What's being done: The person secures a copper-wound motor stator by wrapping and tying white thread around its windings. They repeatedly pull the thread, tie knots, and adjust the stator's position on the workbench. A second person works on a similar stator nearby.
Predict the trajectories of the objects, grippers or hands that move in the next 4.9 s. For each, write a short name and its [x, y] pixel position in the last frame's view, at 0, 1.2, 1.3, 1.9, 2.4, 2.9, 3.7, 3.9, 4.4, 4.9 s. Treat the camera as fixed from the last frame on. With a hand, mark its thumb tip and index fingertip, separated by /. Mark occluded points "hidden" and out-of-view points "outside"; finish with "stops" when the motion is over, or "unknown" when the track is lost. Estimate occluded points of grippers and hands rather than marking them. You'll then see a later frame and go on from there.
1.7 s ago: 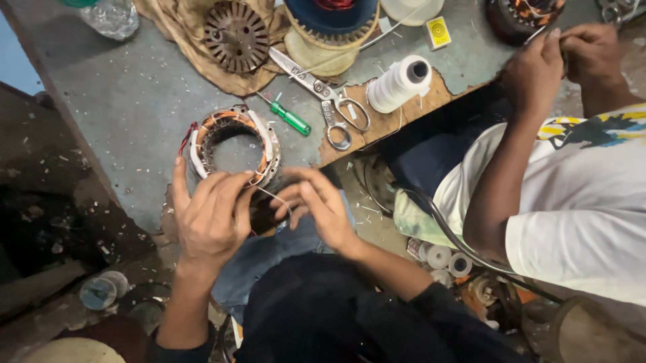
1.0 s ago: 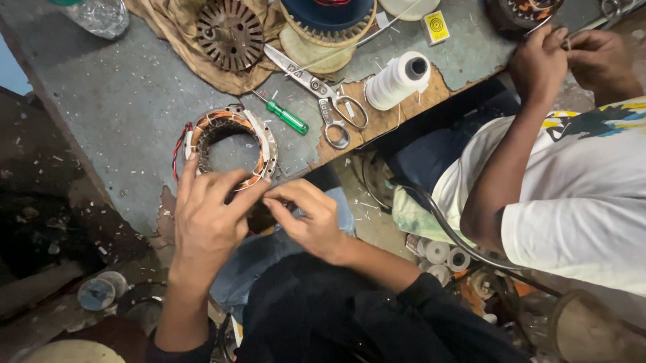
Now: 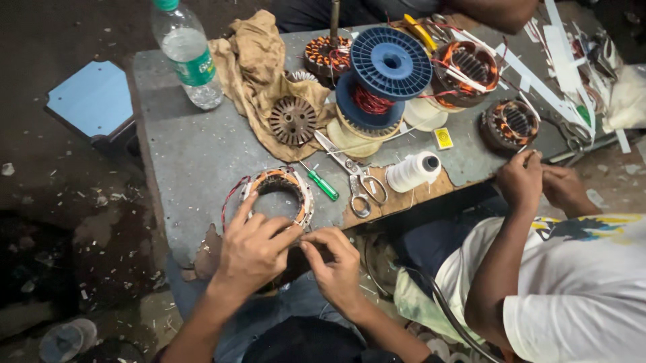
piece of white tying thread: [302, 238] [315, 238] [313, 241] [316, 238] [314, 237] [311, 235] [308, 240] [298, 241] stops
left hand: [289, 238]/[299, 226] [287, 240]/[296, 236] [288, 241]/[296, 235] [293, 239]/[298, 234] [296, 238]/[300, 233] [297, 239]/[300, 234] [290, 240]/[296, 239] [286, 242]/[293, 239] stops
right hand: [304, 243]/[308, 235] [346, 246]/[338, 229] [340, 243]/[338, 221] [335, 223]/[331, 216] [330, 224]/[322, 212] [323, 221]/[315, 208] [332, 242]/[303, 209] [315, 238]/[296, 215] [324, 230]/[312, 216] [314, 235]/[309, 218]

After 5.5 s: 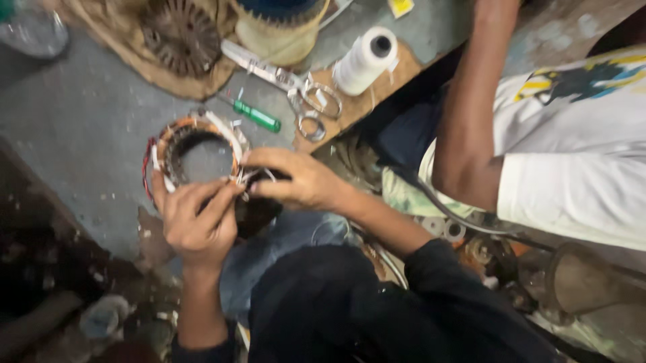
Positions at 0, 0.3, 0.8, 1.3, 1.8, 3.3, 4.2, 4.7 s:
piece of white tying thread: [248, 176] [249, 176] [246, 189] [245, 180] [243, 189] hidden hidden hidden
left hand: [229, 191]/[238, 183] [231, 187]/[236, 181] [231, 189]/[236, 181] [230, 190]/[236, 181] [233, 190]/[220, 173] [247, 194]/[243, 175] [248, 186]/[252, 173] [253, 187]/[253, 177]
right hand: [263, 191]/[251, 183] [261, 194]/[247, 190] [277, 251]/[271, 251] [259, 182]/[259, 173] [251, 185]/[255, 177] [266, 179]/[268, 169] [266, 156]/[254, 150] [266, 163]/[253, 154]

